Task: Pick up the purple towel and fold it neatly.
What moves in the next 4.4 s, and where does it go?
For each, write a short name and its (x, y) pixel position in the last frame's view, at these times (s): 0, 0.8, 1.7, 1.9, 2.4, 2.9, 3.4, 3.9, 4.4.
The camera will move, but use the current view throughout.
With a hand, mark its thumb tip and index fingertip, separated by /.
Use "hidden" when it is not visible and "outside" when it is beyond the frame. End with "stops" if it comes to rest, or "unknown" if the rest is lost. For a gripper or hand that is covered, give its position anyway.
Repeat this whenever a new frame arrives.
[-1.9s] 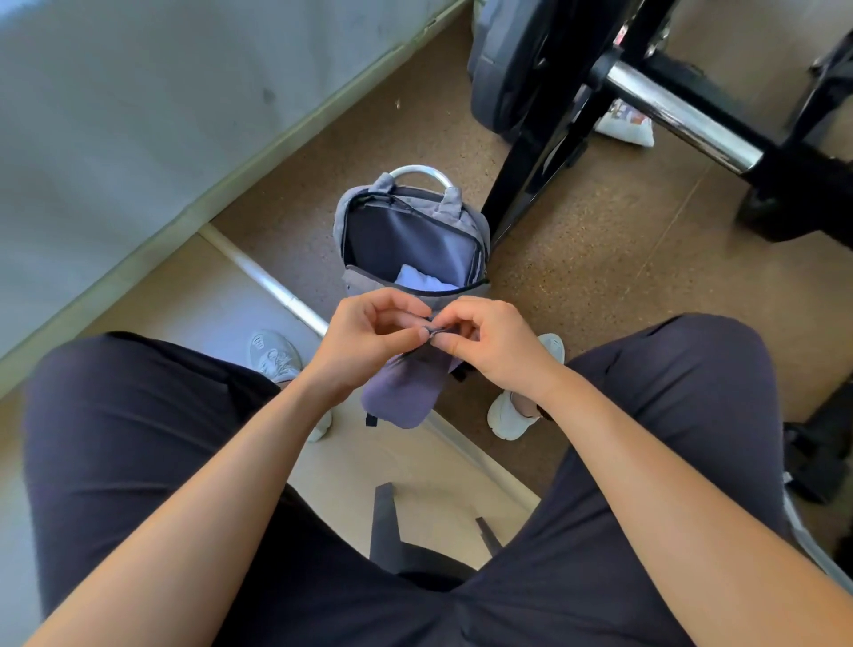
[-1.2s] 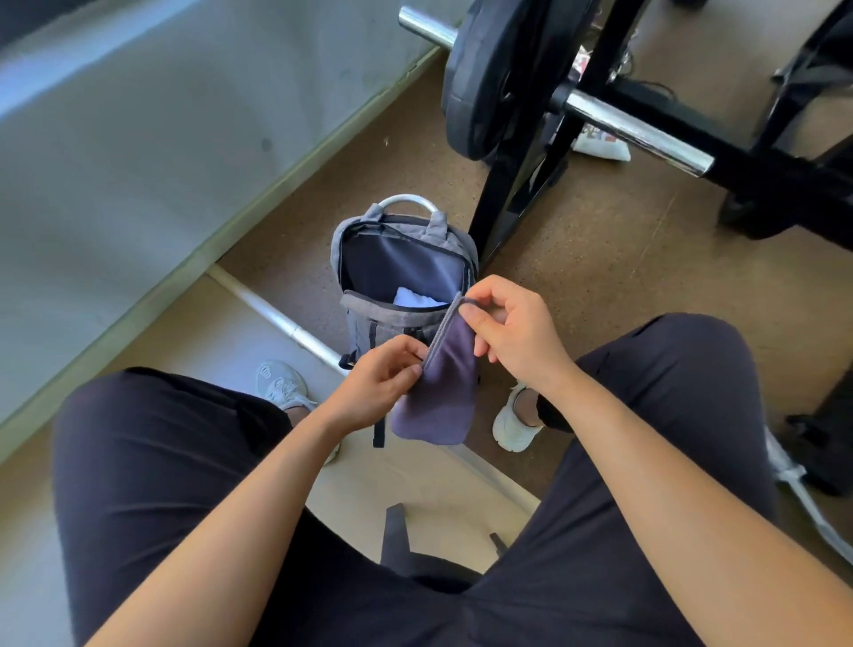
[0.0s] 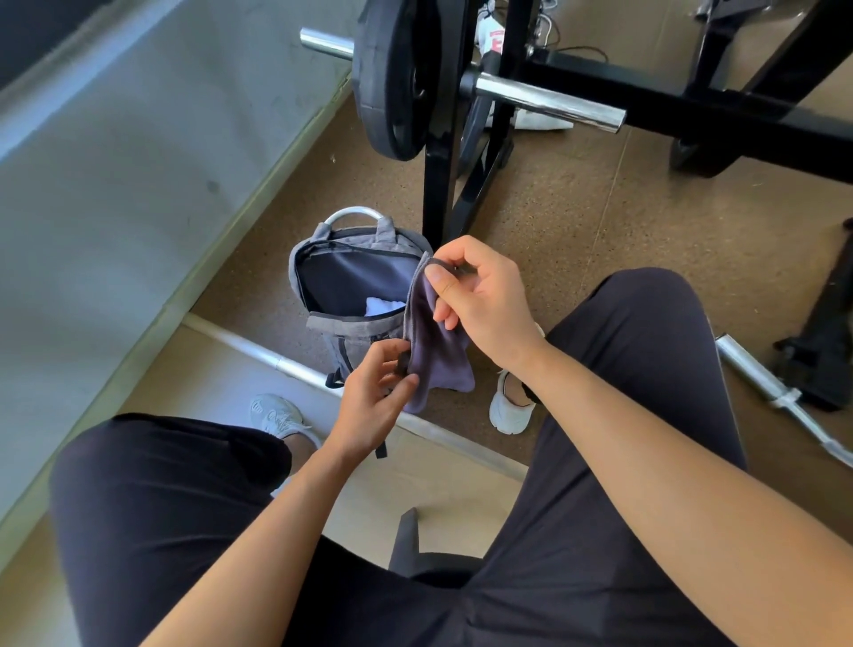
purple towel: (437, 344) (429, 322) (365, 347) (381, 388) (340, 381) (349, 357) (391, 390) (368, 367) (375, 405)
left hand: (413, 376)/(415, 350) (335, 351)/(332, 363) (253, 345)/(260, 348) (299, 370)/(299, 378) (244, 337)/(254, 334) (233, 340)/(241, 360) (358, 359)/(356, 373) (385, 379)/(373, 365) (365, 369)/(372, 363)
right hand: (434, 266)/(435, 270) (517, 226)/(512, 233) (471, 276)/(475, 277) (467, 333)/(471, 333) (452, 378)/(450, 376) (454, 304)/(460, 310) (397, 343)/(405, 338) (391, 367)/(370, 360) (381, 376)/(363, 351)

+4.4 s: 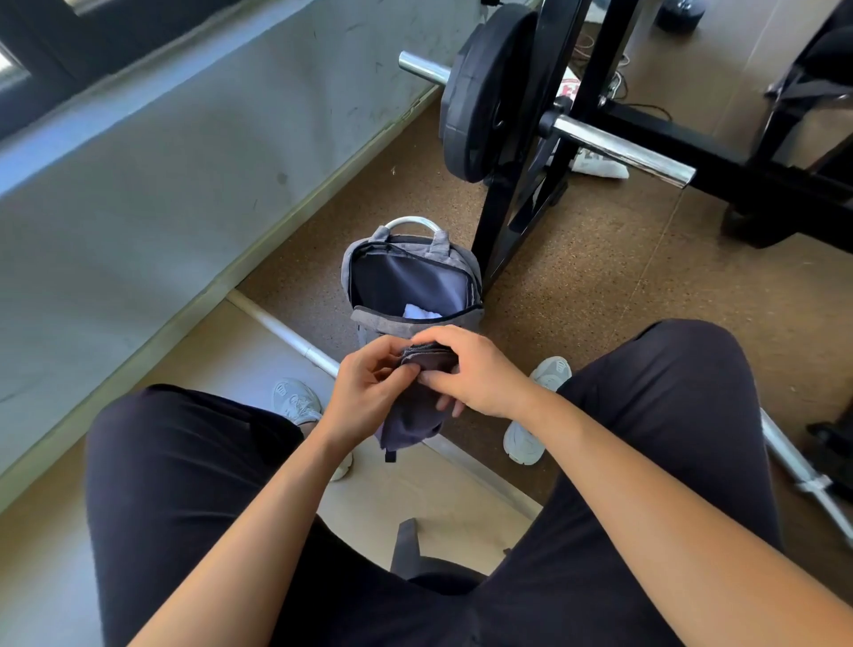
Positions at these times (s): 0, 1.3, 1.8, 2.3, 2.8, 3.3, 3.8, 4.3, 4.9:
purple towel: (416, 400) (482, 357) (492, 344) (508, 339) (500, 337) (444, 346) (457, 360) (442, 351) (433, 369)
left hand: (413, 364)/(421, 360) (423, 426)/(431, 415) (441, 434)/(429, 421) (467, 427)/(455, 393) (412, 399)/(403, 406) (336, 367)/(338, 362) (393, 364)/(400, 369) (348, 331)/(364, 339) (374, 335)/(374, 356)
right hand: (426, 374)/(413, 348) (543, 312)/(536, 317) (547, 320)/(533, 313) (558, 316)/(549, 306) (579, 292)/(562, 281) (544, 290)/(543, 302) (542, 300)/(536, 310) (541, 297)/(543, 310) (491, 317)/(489, 329)

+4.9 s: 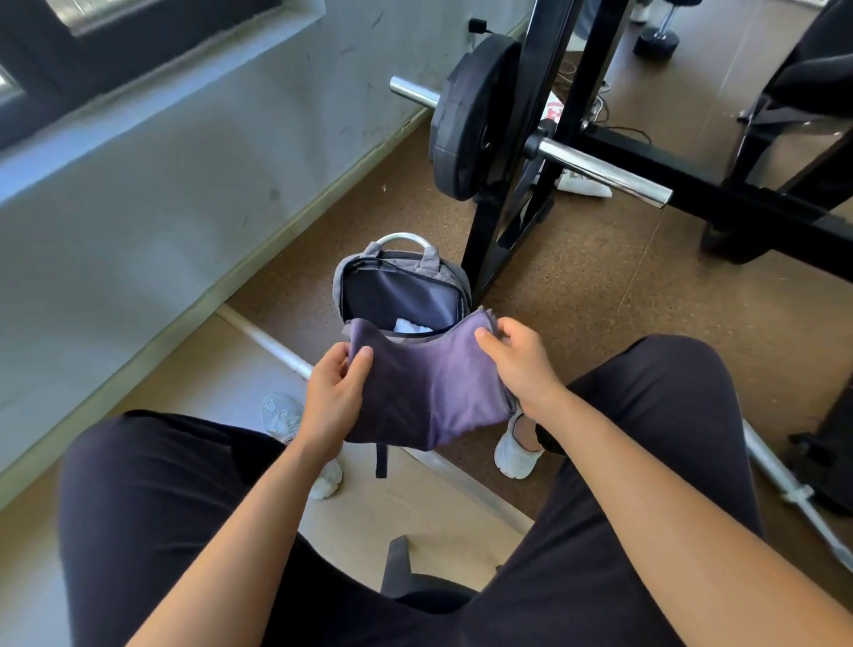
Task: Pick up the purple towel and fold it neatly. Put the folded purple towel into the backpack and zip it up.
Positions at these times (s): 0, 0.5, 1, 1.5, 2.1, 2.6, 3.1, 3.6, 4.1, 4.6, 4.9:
purple towel: (424, 383) (430, 384) (422, 370) (432, 385) (428, 359) (428, 349) (423, 371) (411, 338) (403, 303) (419, 318) (419, 334)
gray backpack: (401, 310) (401, 310) (401, 310) (401, 310) (401, 310) (401, 310) (401, 310) (401, 310) (387, 264) (392, 253) (394, 260)
left hand: (366, 349)/(365, 370) (408, 365)/(424, 361) (374, 357)/(381, 364) (418, 407)/(414, 372) (400, 373)/(399, 350) (389, 366)/(389, 334) (374, 338)/(391, 364) (391, 344)/(388, 322) (369, 297)/(390, 286) (400, 319)/(406, 307) (397, 334)/(401, 329)
right hand: (480, 331)/(479, 343) (415, 348)/(421, 345) (433, 356)/(428, 332) (459, 359)/(457, 342) (457, 358)/(446, 336) (460, 351)/(447, 326) (457, 356)/(461, 364) (456, 317)/(449, 330) (424, 321)/(423, 282) (429, 349)/(435, 275) (430, 349)/(435, 281)

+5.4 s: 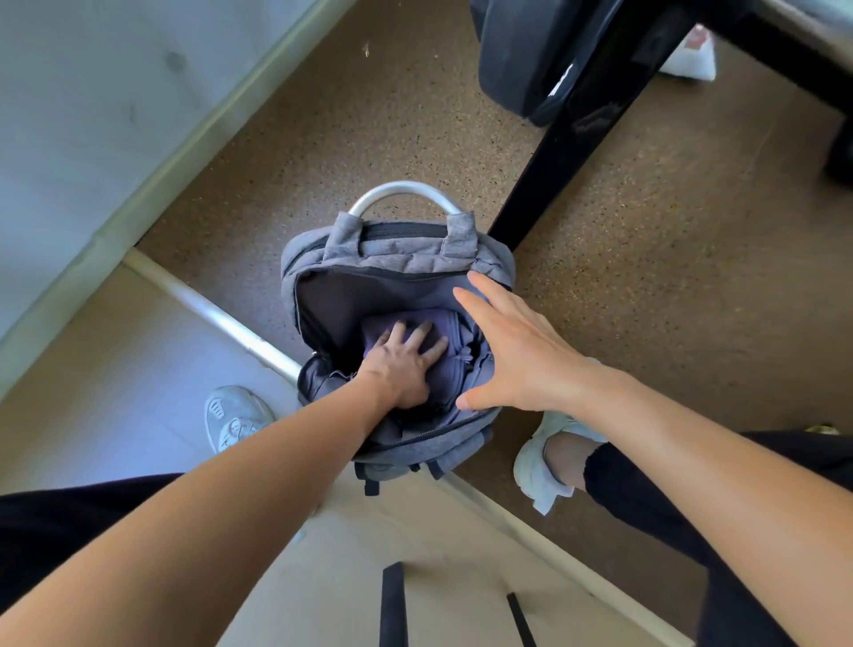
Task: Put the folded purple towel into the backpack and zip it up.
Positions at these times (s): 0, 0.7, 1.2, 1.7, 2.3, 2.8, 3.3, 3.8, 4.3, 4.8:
purple towel: (416, 339) (401, 331) (401, 331) (401, 331) (401, 331) (401, 331) (401, 331) (393, 341) (259, 362) (259, 362)
gray backpack: (397, 347) (406, 337) (398, 338) (387, 319) (387, 350) (398, 348) (403, 360) (402, 356) (394, 347) (381, 317)
left hand: (425, 381)/(441, 334) (321, 342)/(362, 340) (274, 337)/(303, 331) (293, 306)/(311, 300) (315, 375)/(330, 335) (316, 385)/(327, 347) (318, 391)/(332, 356) (314, 403)/(324, 373) (320, 384)/(306, 367) (318, 336)/(325, 348)
right hand: (454, 403)/(457, 280) (509, 335)/(470, 336) (448, 375)/(465, 381) (448, 333)/(456, 342) (411, 385)/(393, 378) (421, 393)/(374, 395) (417, 414)/(396, 385) (419, 414)/(380, 346) (341, 412)/(377, 420) (415, 353)/(445, 353)

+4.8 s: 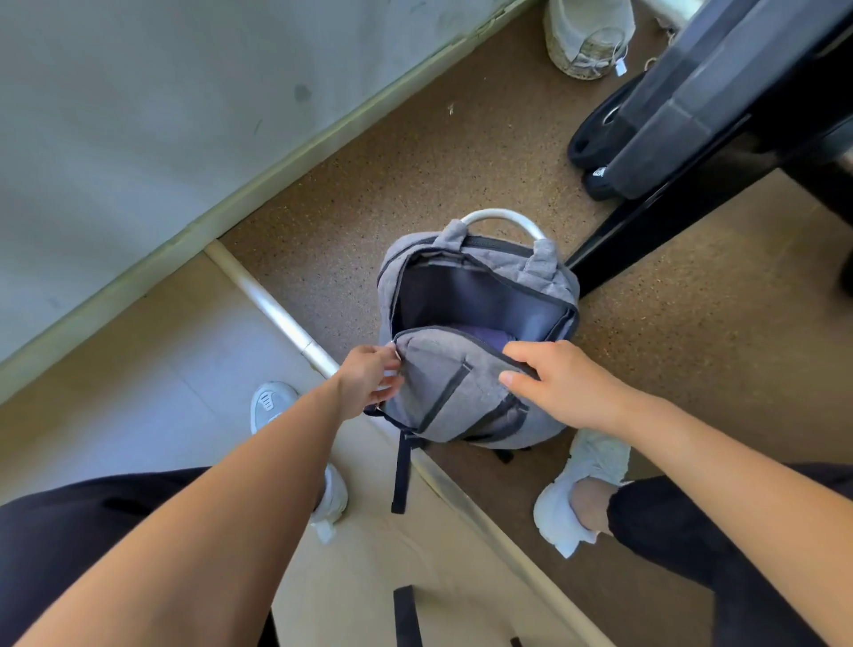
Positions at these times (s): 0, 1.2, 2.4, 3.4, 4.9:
gray backpack: (476, 340) (493, 368) (482, 358) (493, 360) (469, 349)
left hand: (394, 348)/(396, 360) (387, 345)/(385, 369) (393, 357)/(368, 362) (493, 343)/(467, 334) (526, 349)/(522, 341)
right hand: (504, 376)/(531, 380) (462, 378)/(470, 370) (418, 314)/(444, 345) (588, 323)/(579, 340) (563, 367)/(557, 386)

